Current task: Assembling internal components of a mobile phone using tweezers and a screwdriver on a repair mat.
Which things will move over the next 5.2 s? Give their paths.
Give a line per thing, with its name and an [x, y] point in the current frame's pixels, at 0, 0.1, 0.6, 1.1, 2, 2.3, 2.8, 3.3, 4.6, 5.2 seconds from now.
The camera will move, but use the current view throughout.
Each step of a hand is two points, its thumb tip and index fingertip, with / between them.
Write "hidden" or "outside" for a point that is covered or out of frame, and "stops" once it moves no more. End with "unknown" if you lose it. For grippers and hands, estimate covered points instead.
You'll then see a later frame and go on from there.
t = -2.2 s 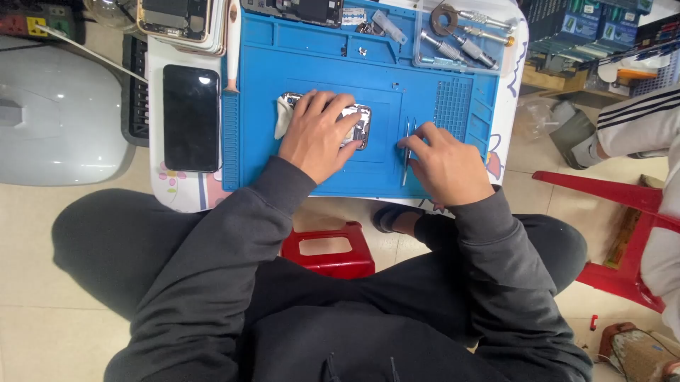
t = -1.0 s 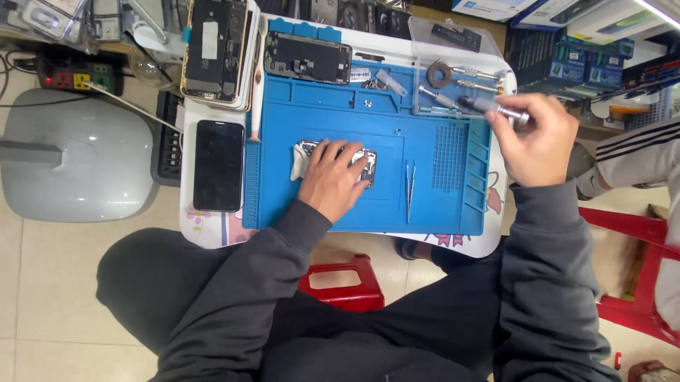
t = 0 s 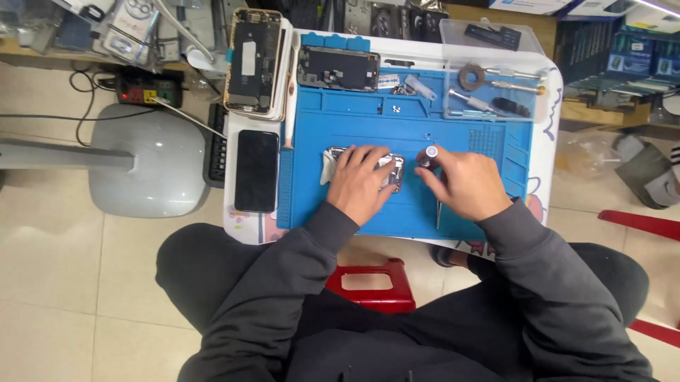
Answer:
silver and dark precision screwdriver: [428, 157] [418, 159] [430, 148] [420, 149] [420, 148] [414, 149] [402, 153] hidden hidden [419, 151]
right hand: [423, 169]/[426, 164] [419, 170]/[425, 167] [419, 153]/[420, 147] [409, 153]/[410, 147] [409, 152]/[409, 145] [401, 149]/[407, 145] [408, 141]/[402, 138] [404, 136]/[404, 138] [406, 140]/[395, 136] [428, 133]/[417, 125]

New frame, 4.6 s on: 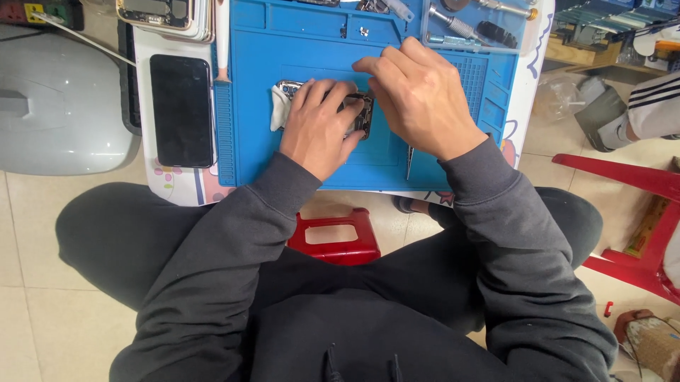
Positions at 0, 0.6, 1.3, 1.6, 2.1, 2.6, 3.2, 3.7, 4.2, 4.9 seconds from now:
curved metal tweezers: [409, 161] [409, 161] [409, 161] [409, 161] [409, 161] [409, 161] [409, 161] [409, 161] [417, 131] [387, 130]
silver and dark precision screwdriver: hidden [397, 90] [509, 42] [520, 38] [536, 27] [525, 8] [491, 18] [486, 39] stops
left hand: [362, 130]/[360, 106] [358, 130]/[357, 109] [354, 143]/[355, 115] [358, 141]/[356, 114] stops
right hand: [378, 72]/[364, 66] [407, 61]/[393, 49] [530, 17]/[519, 27] [533, 10]/[522, 15] outside/[561, 26] outside/[542, 20] [509, 31]/[505, 21] [457, 87]/[464, 97] [416, 135]/[425, 137] [387, 124]/[382, 122]

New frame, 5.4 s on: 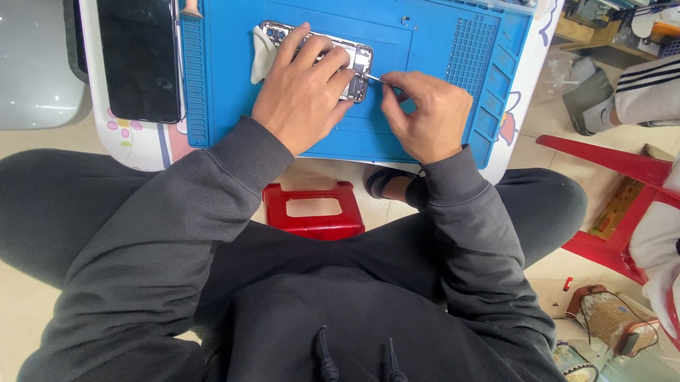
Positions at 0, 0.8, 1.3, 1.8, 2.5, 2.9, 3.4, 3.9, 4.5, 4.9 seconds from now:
curved metal tweezers: [387, 84] [388, 84] [382, 81] [385, 82] [383, 79] [376, 80] [378, 78] [375, 79] [421, 76] [441, 69]
right hand: [389, 82]/[382, 80] [389, 84]/[381, 79] [389, 83]/[380, 78] [391, 84]/[383, 78] [390, 82]/[382, 76] [388, 87]/[382, 84] [388, 83]/[380, 80] [387, 87]/[378, 80] [419, 76]/[415, 60] [458, 69]/[439, 60]

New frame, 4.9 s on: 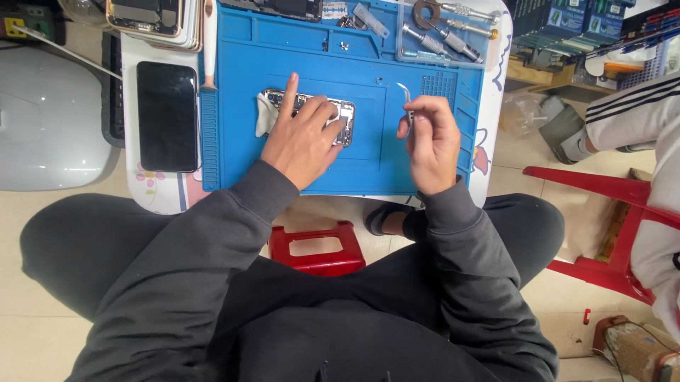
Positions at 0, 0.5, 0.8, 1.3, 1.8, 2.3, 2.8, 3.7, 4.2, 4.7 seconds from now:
curved metal tweezers: [410, 115] [432, 161] [442, 117] [421, 123] [429, 125] [426, 135] [383, 136] [339, 147] [336, 151] [334, 151]
left hand: [340, 142]/[341, 123] [343, 141]/[338, 124] [342, 141]/[340, 125] [341, 141]/[342, 129] [345, 144]/[344, 127] [344, 141]/[344, 122] [287, 121]/[284, 122] [281, 127]/[290, 135] [282, 137]/[287, 137] [286, 145]/[289, 138]
right hand: [422, 113]/[406, 108] [414, 153]/[421, 139] [420, 122]/[417, 110] [402, 120]/[399, 112] [411, 120]/[407, 113] [395, 135]/[404, 124] [357, 138]/[360, 133] [317, 150]/[318, 153] [314, 153]/[316, 152] [312, 154]/[315, 152]

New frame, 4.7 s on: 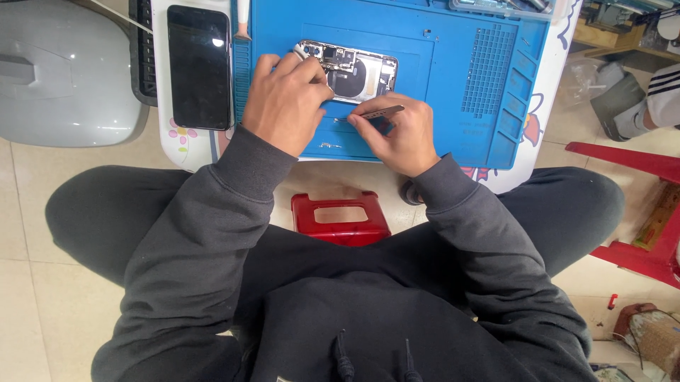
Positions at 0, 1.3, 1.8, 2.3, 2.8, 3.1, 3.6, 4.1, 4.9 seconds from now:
curved metal tweezers: [374, 114] [446, 88] [449, 79] [443, 84] [443, 89] [441, 87] [439, 85] [438, 84] [435, 80]
left hand: [320, 106]/[324, 98] [392, 90]/[395, 90] [396, 86]/[396, 83] [394, 82]/[394, 70] [388, 80]/[389, 80] [380, 80]/[379, 87] [379, 80]/[380, 84] [374, 77]/[375, 72] [370, 83]/[383, 75]
right hand: [350, 116]/[353, 114] [423, 83]/[419, 87] [429, 74]/[422, 81] [426, 77]/[420, 79] [424, 80]/[418, 84] [417, 79]/[414, 82] [417, 78]/[414, 81] [416, 77]/[413, 80] [411, 74]/[410, 79]

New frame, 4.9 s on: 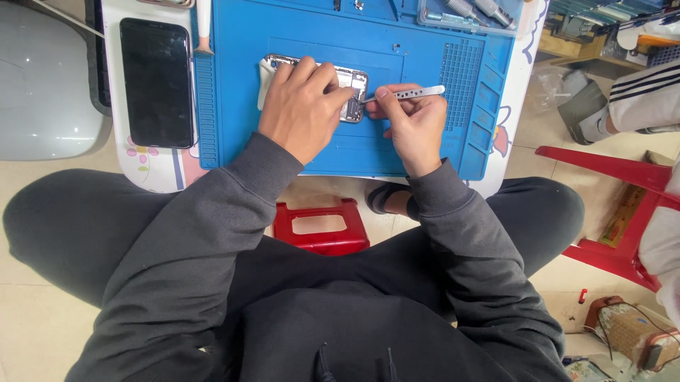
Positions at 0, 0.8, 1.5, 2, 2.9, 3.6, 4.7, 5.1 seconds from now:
curved metal tweezers: [404, 94] [404, 97] [406, 96] [418, 92] [342, 138] [383, 122] [430, 148] [433, 146]
left hand: [339, 97]/[351, 90] [341, 98]/[350, 92] [340, 99]/[341, 97] [338, 95]/[345, 91] [282, 102]/[285, 95] [325, 126]/[321, 124] [383, 108]/[385, 109] [383, 111]/[384, 111]
right hand: [380, 89]/[379, 93] [379, 91]/[379, 94] [382, 89]/[381, 93] [397, 84]/[397, 89] [320, 140]/[319, 138] [351, 123]/[351, 122] [405, 129]/[399, 137] [404, 128]/[402, 135]

